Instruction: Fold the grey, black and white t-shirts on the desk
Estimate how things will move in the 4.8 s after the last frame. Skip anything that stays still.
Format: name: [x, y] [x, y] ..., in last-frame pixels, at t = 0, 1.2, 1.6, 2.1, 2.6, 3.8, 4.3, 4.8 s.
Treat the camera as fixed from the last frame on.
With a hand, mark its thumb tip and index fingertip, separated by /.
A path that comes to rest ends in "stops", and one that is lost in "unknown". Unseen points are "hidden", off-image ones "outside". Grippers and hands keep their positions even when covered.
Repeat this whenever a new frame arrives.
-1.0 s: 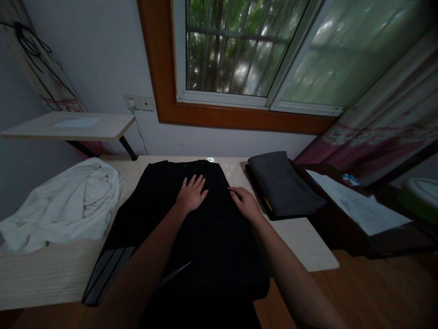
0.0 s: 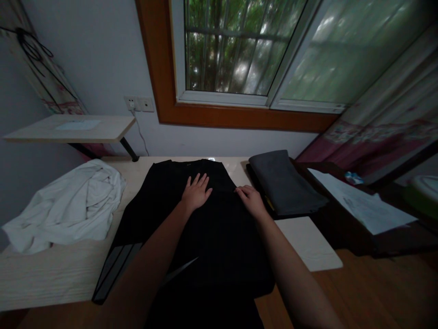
black Nike t-shirt: [196, 228] [200, 224] [196, 225] [182, 235] [182, 232] [193, 235] stops
left hand: [212, 189]/[210, 178] [159, 199]/[163, 193] [157, 198]/[162, 194] [151, 201]/[160, 195] [152, 202]/[161, 196] [172, 199]/[176, 183] [170, 197]/[176, 184] [171, 195]/[176, 185]
right hand: [237, 189]/[234, 193] [243, 185]/[241, 187] [224, 175]/[223, 177] [154, 204]/[146, 202] [194, 209]/[189, 200] [185, 172]/[172, 165] [183, 169]/[178, 168] [181, 173]/[176, 172]

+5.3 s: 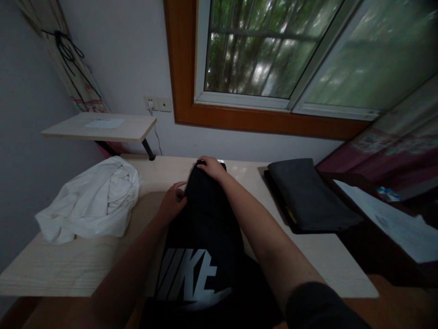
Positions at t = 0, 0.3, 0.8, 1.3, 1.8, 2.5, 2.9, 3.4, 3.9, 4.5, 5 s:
black Nike t-shirt: [207, 239] [205, 239] [205, 239] [205, 239] [205, 238] [208, 235] [209, 236] [209, 233] [212, 228] [212, 228] [216, 224]
left hand: [185, 198]/[186, 183] [182, 199]/[183, 184] [182, 198]/[186, 191] [182, 196]/[186, 193] [185, 196]/[185, 198] [185, 193]/[188, 188] [187, 196]/[191, 197] [186, 194]/[190, 192] [188, 195]/[193, 190] [188, 195]/[192, 191] [187, 195]/[192, 187]
right hand: [199, 166]/[198, 161] [197, 168]/[198, 161] [207, 170]/[205, 165] [225, 190]/[222, 184] [228, 195]/[224, 188] [229, 187]/[224, 180] [232, 206]/[227, 198] [233, 207]/[227, 199] [232, 199]/[226, 191] [235, 212]/[228, 204] [234, 196]/[228, 189]

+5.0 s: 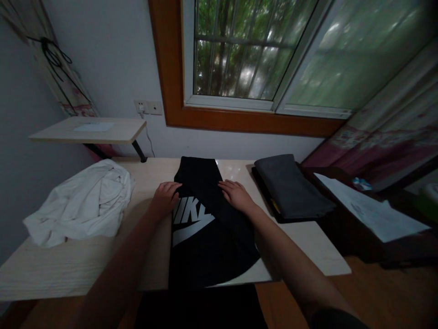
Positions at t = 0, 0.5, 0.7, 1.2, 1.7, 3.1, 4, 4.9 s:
black Nike t-shirt: [207, 219] [207, 209] [207, 209] [207, 209] [203, 206] [205, 207] [198, 197] [198, 198]
left hand: [178, 193]/[183, 186] [181, 196]/[184, 194] [181, 197]/[184, 194] [180, 197]/[183, 194] [180, 198]/[186, 189] [184, 212]/[189, 204] [181, 211]/[186, 199] [171, 222]/[169, 223]
right hand: [224, 192]/[218, 186] [225, 184]/[220, 178] [226, 186]/[221, 179] [242, 206]/[247, 206] [202, 224]/[202, 223] [226, 214]/[221, 208] [218, 228]/[220, 223] [228, 235]/[225, 234]

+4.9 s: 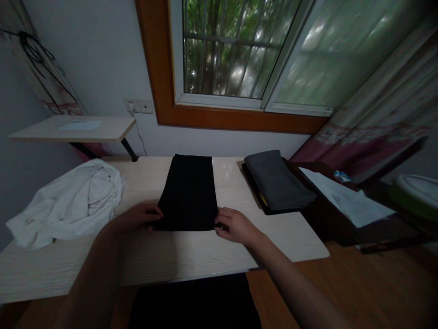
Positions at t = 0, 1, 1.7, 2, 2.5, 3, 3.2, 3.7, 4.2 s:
black Nike t-shirt: [190, 194] [191, 195] [187, 199] [187, 199] [188, 210] [189, 212] [190, 216] [191, 220] [191, 220]
left hand: [163, 218]/[161, 219] [164, 209]/[168, 210] [170, 214]/[156, 224] [166, 207]/[166, 211] [169, 214]/[158, 224] [165, 204]/[165, 207] [166, 205]/[162, 213] [162, 199]/[161, 203] [164, 205]/[161, 206]
right hand: [218, 227]/[216, 227] [211, 212]/[215, 218] [212, 208]/[211, 208] [210, 207]/[209, 205] [211, 210]/[221, 219] [213, 202]/[214, 209] [212, 203]/[218, 212] [212, 206]/[213, 210] [212, 206]/[213, 210]

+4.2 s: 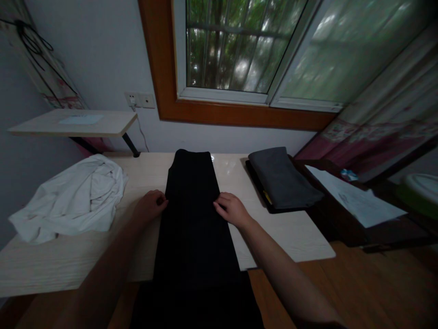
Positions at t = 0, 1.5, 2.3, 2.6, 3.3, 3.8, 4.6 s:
left hand: [166, 201]/[163, 202] [164, 204]/[170, 203] [167, 201]/[172, 199] [170, 205]/[165, 212] [172, 205]/[177, 196] [175, 206]/[177, 192] [175, 207]/[178, 191]
right hand: [215, 204]/[216, 208] [217, 201]/[213, 200] [216, 201]/[211, 200] [218, 203]/[215, 207] [216, 201]/[212, 192] [209, 199]/[204, 187] [200, 173]/[202, 164]

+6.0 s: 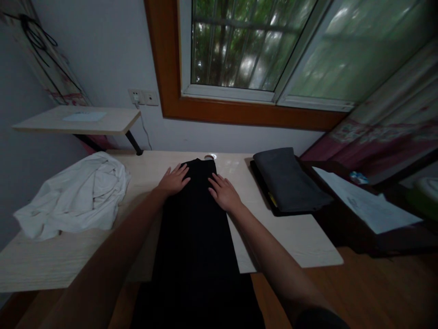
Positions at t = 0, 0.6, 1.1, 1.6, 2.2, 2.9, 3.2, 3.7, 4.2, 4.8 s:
black Nike t-shirt: [196, 223] [195, 223] [203, 220] [198, 218] [191, 216] [198, 214] [194, 214] [194, 214] [181, 215] [178, 217]
left hand: [190, 179]/[190, 169] [174, 167]/[175, 164] [186, 192]/[192, 185] [181, 188]/[187, 183] [172, 181]/[175, 175] [174, 182]/[178, 180] [167, 187]/[179, 181] [167, 188]/[179, 186] [165, 183]/[169, 177] [159, 180]/[163, 175]
right hand: [210, 189]/[208, 179] [213, 188]/[212, 178] [222, 182]/[222, 174] [227, 182]/[223, 177] [218, 187]/[213, 183] [223, 183]/[219, 176] [224, 185]/[217, 178] [227, 194]/[214, 189] [222, 192]/[213, 189] [209, 204]/[199, 201]

